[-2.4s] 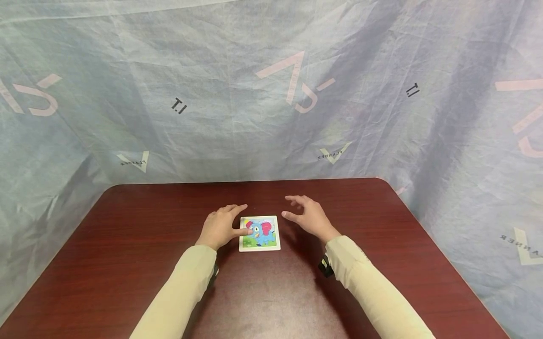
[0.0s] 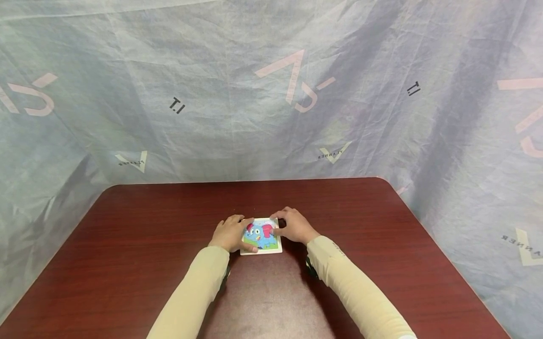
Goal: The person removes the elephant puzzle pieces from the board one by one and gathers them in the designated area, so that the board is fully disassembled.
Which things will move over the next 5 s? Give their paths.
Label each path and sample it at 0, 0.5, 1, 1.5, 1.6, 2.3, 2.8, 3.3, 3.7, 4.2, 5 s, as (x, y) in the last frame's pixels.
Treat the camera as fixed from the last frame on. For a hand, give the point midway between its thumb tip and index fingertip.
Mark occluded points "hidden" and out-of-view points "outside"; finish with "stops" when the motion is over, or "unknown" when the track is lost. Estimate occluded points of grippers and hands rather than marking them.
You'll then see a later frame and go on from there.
white and pink corner puzzle piece: (271, 224) (270, 224) (270, 225) (271, 224) (271, 224) (272, 225) (272, 224) (278, 221) (287, 219) stops
right hand: (274, 226) (274, 227) (274, 228) (274, 227) (274, 227) (278, 227) (278, 225) (282, 221) (292, 219) stops

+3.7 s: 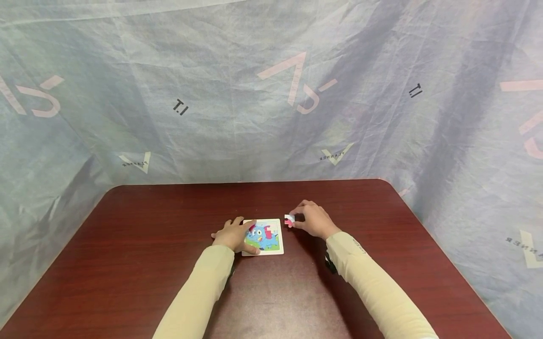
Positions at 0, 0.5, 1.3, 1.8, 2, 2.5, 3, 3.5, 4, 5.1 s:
right hand: (294, 221) (300, 221) (298, 221) (295, 220) (293, 221) (287, 227) (281, 233) (278, 234) stops

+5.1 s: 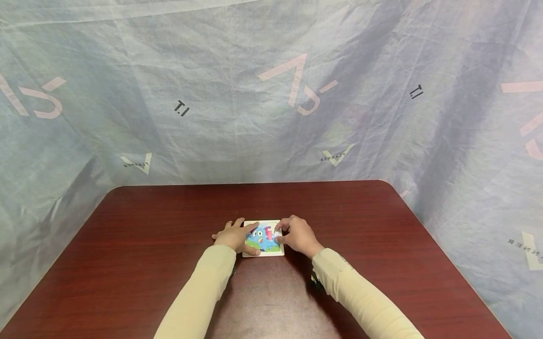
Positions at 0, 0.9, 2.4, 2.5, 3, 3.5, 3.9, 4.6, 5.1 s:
pink and blue edge puzzle piece: (274, 235) (274, 236) (273, 235) (273, 235) (272, 232) (272, 232) (275, 228) (287, 220) (301, 218)
right hand: (279, 237) (280, 237) (278, 237) (279, 236) (277, 233) (277, 234) (280, 230) (294, 222) (310, 220)

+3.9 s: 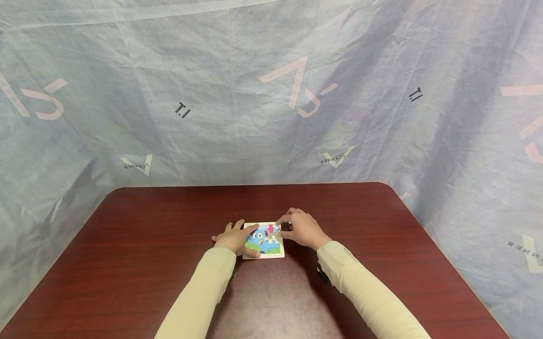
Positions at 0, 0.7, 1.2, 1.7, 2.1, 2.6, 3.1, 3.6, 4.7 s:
pink and blue edge puzzle piece: (275, 230) (287, 221) (302, 219) (310, 221) stops
right hand: (280, 231) (294, 224) (310, 222) (318, 223) (319, 225) (318, 225) (316, 224) (308, 228) (286, 239)

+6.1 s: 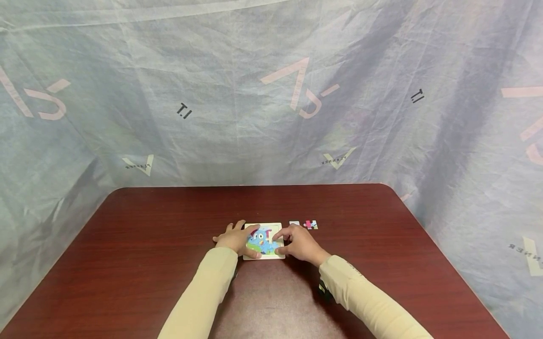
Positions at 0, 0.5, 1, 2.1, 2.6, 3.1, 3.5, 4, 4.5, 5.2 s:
blue and green corner puzzle piece: (274, 249) (275, 248) (277, 247) (277, 246) (280, 244) (288, 234) (301, 227) (323, 221) (327, 222) (326, 224)
right hand: (278, 247) (278, 247) (281, 246) (285, 248) (287, 245) (295, 237) (308, 228) (329, 222) (333, 224) (333, 225)

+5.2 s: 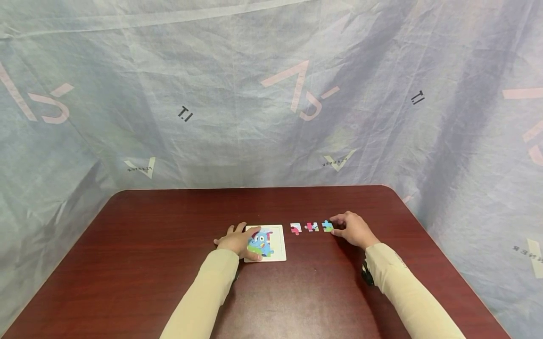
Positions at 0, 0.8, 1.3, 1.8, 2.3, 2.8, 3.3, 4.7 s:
right hand: (334, 227) (324, 231) (312, 233) (299, 234) (286, 236) (279, 236) (274, 235) (273, 236)

